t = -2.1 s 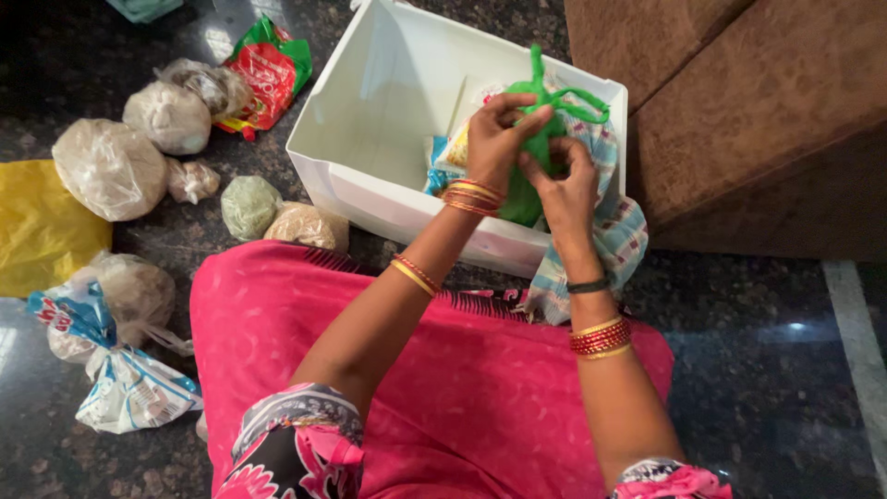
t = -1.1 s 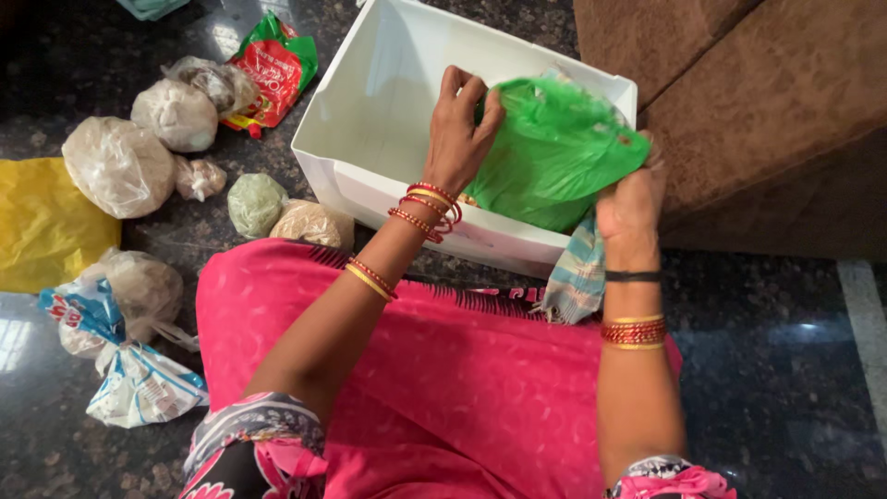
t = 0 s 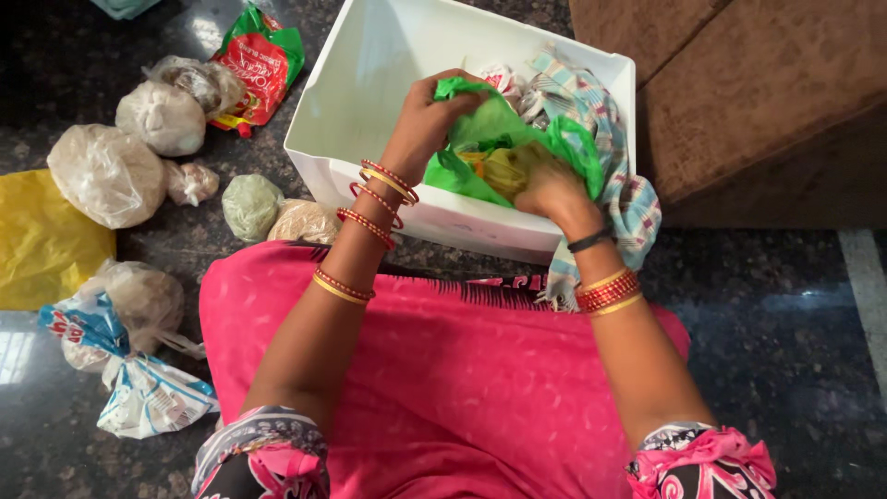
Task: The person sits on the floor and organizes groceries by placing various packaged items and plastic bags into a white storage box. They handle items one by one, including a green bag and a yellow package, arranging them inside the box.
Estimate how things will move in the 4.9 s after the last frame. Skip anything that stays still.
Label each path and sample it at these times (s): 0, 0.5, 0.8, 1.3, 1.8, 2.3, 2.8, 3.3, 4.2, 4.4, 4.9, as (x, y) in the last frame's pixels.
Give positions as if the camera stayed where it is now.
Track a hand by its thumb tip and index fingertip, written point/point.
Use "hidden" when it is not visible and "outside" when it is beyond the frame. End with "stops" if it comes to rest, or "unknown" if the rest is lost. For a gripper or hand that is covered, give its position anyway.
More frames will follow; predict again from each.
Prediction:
green plastic bag: (506, 146) (517, 148) (525, 194) (436, 156) stops
orange plastic bag: (502, 169) (516, 159) (515, 137) (536, 84) (482, 100) (484, 101) (491, 105) (517, 122) (522, 126) (511, 111) (511, 126)
blue checkered cloth: (617, 215) (617, 215) (617, 215) (617, 215) (617, 215) (596, 250) (576, 162) (520, 190) (583, 196) (550, 199) (507, 221)
left hand: (475, 97)/(483, 94) (464, 102)/(477, 84) (479, 107)/(498, 84) (501, 87)/(458, 46) (458, 106)/(482, 93) (456, 109)/(473, 92) (491, 132)/(495, 103) (514, 156)/(500, 105) (489, 145)/(501, 122) (482, 136)/(495, 117) (453, 114)/(501, 108)
right hand: (525, 196)/(520, 148) (529, 170)/(546, 160) (565, 126)/(563, 119) (599, 51)/(598, 59) (650, 144)/(685, 116) (633, 203)/(648, 198) (520, 128)/(538, 118) (574, 56)/(573, 60) (610, 89)/(571, 99) (617, 85)/(570, 85) (548, 131)/(565, 107)

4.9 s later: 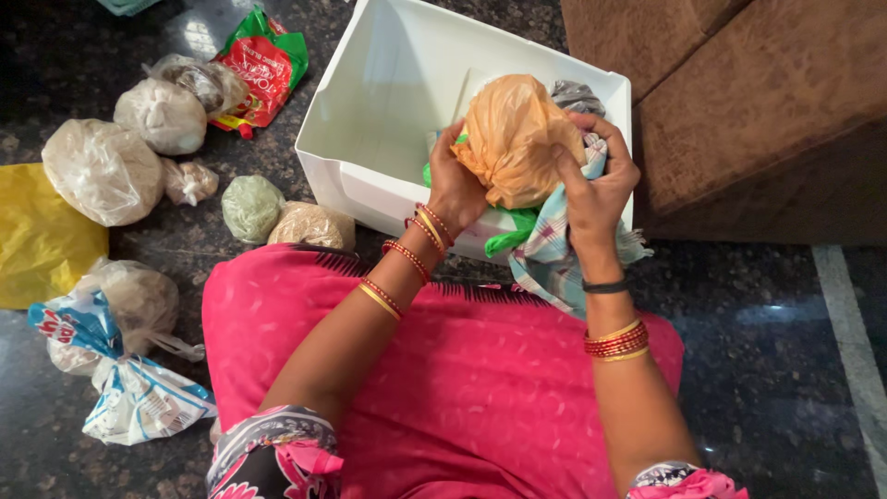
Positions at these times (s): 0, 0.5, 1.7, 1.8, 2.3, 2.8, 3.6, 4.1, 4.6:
orange plastic bag: (518, 139) (511, 154) (502, 134) (493, 130) (519, 146) (543, 124) (531, 114) (526, 119) (521, 121)
blue checkered cloth: (561, 243) (553, 258) (540, 247) (530, 249) (551, 239) (564, 234) (609, 187) (587, 200) (558, 194)
left hand: (458, 124)/(506, 119) (482, 136)/(525, 140) (468, 125)/(503, 117) (467, 126)/(497, 116) (492, 136)/(520, 128) (471, 119)/(491, 109) (502, 144)/(513, 126) (516, 143)/(516, 115) (516, 150)/(509, 123)
right hand: (555, 145)/(573, 122) (557, 120)/(539, 89) (566, 100)/(538, 80) (559, 121)/(542, 83) (575, 98)/(542, 88) (576, 127)/(592, 95) (513, 152)/(498, 124) (515, 113)/(516, 90) (578, 58)/(569, 48)

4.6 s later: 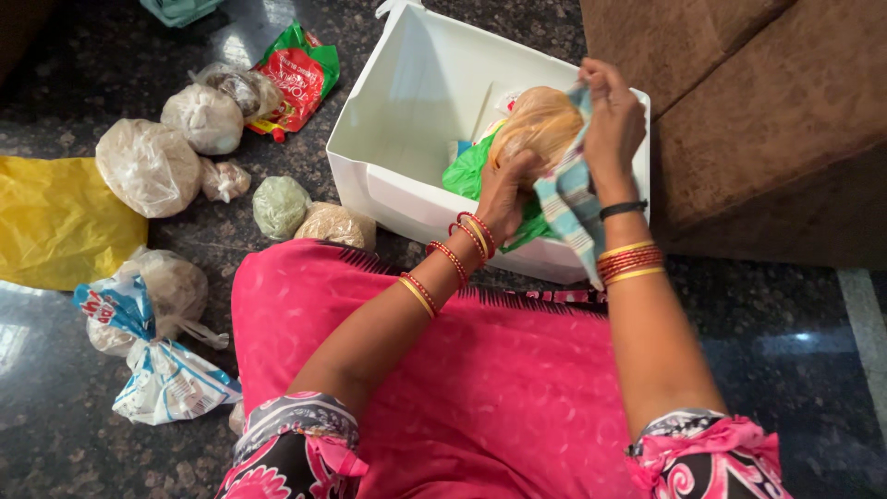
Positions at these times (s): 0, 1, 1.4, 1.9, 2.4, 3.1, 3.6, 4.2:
orange plastic bag: (538, 130) (544, 127) (539, 134) (537, 130) (539, 128) (548, 148) (551, 183) (554, 186)
blue checkered cloth: (571, 194) (617, 206) (589, 203) (614, 217) (622, 245) stops
left hand: (533, 157)/(527, 132) (524, 155)/(528, 150) (524, 161)/(521, 142) (504, 163)/(512, 144) (509, 165)/(521, 147) (533, 171)/(516, 133) (548, 170)/(558, 149) (557, 166)/(557, 157)
right hand: (594, 71)/(586, 62) (535, 169)/(547, 124) (620, 129)/(616, 122) (625, 155)/(650, 126) (602, 148)/(606, 140) (590, 150)/(599, 156) (573, 173)/(575, 160) (565, 167)/(575, 159)

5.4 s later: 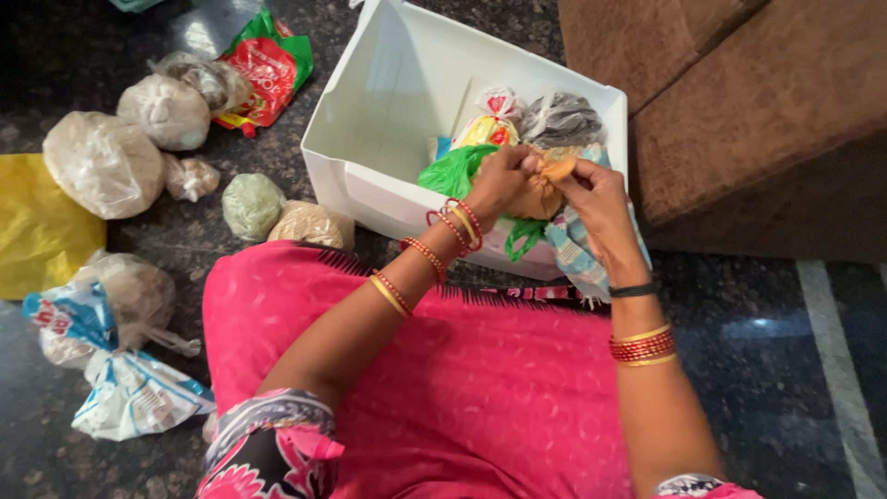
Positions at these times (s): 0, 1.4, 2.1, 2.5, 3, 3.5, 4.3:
orange plastic bag: (538, 189) (532, 185) (523, 188) (523, 183) (548, 185) (554, 187) (555, 215)
left hand: (536, 159)/(540, 159) (521, 139)/(529, 148) (500, 139)/(509, 131) (516, 140)/(517, 128) (522, 163)/(518, 139) (527, 145)/(514, 137) (500, 136)/(502, 154)
right hand: (553, 174)/(547, 169) (546, 163)/(539, 163) (532, 158)/(529, 156) (540, 178)/(534, 155) (544, 146)/(550, 137) (570, 132)/(572, 123) (562, 143)/(553, 149)

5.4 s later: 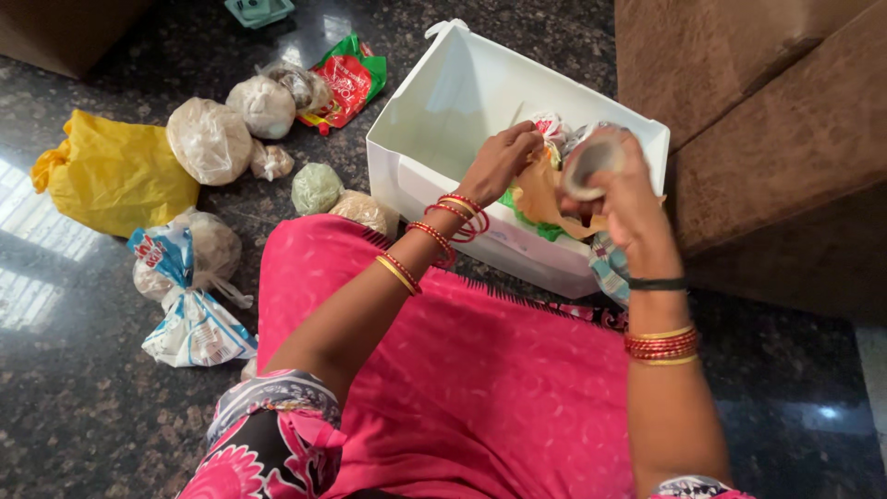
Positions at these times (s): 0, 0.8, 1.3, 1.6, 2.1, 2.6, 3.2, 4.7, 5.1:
orange plastic bag: (549, 194) (570, 213) (570, 213) (570, 213) (570, 213) (570, 213) (570, 213) (562, 212) (568, 197)
blue checkered cloth: (610, 266) (610, 266) (610, 266) (612, 253) (611, 209) (634, 199) (644, 208) (671, 190) (671, 190)
dried coconut half: (593, 166) (559, 142) (548, 144) (553, 146) (570, 157) (573, 148) (576, 135) hidden hidden
left hand: (535, 139)/(537, 151) (510, 106)/(575, 119) (530, 114)/(569, 118) (536, 108)/(573, 125) (577, 119)/(585, 138) (581, 122)/(597, 125) (549, 105)/(578, 101) (511, 219)/(510, 212) (500, 208)/(506, 208)
right hand: (593, 179)/(595, 144) (565, 139)/(584, 110) (633, 215)/(675, 205) (616, 242)/(635, 215) (624, 162)/(633, 141) (588, 140)/(591, 124) (592, 156)/(613, 134) (556, 216)/(559, 205) (539, 214)/(562, 194)

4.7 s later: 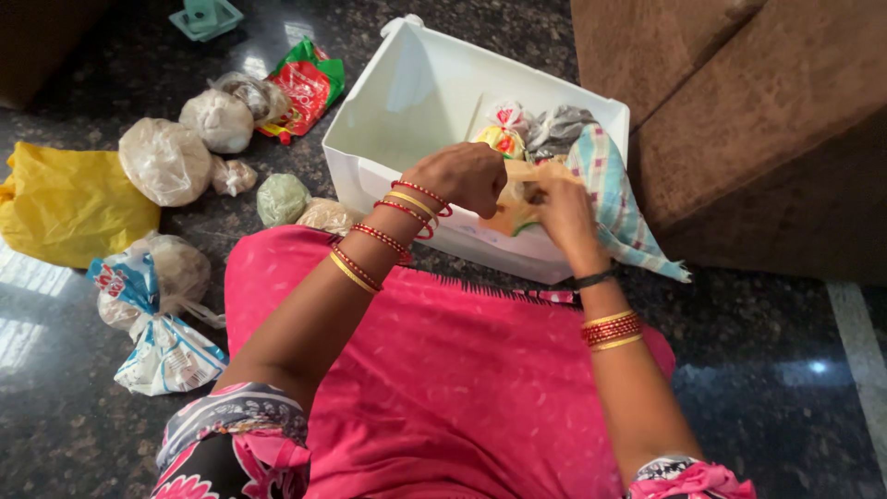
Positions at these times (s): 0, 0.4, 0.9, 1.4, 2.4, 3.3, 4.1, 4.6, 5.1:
orange plastic bag: (527, 194) (532, 178) (523, 191) (540, 155) (488, 161) stops
blue checkered cloth: (613, 197) (613, 197) (613, 197) (613, 197) (613, 197) (601, 170) (521, 136) (591, 154) (597, 142)
dried coconut half: hidden hidden hidden hidden (507, 160) (517, 182) (526, 195) (519, 198) (538, 197)
dried coconut half: hidden hidden hidden hidden (565, 126) (551, 125) (542, 135) (537, 140) (563, 141)
thin clear plastic bag: hidden (515, 179) (529, 172) (533, 145) hidden hidden hidden hidden hidden
left hand: (480, 206)/(479, 198) (467, 196)/(473, 195) (462, 201)/(471, 200) (483, 194)/(487, 176) (547, 122)/(550, 122) (531, 145)/(551, 114) (530, 139)/(543, 126) (537, 155)/(544, 164) (537, 174)/(534, 176)
right hand: (527, 198)/(530, 186) (512, 196)/(533, 174) (567, 144)/(557, 141) (565, 126)/(558, 114) (564, 165)/(565, 144) (584, 211)/(620, 182) (537, 160)/(545, 158) (632, 134)/(620, 137) (631, 147)/(610, 138)

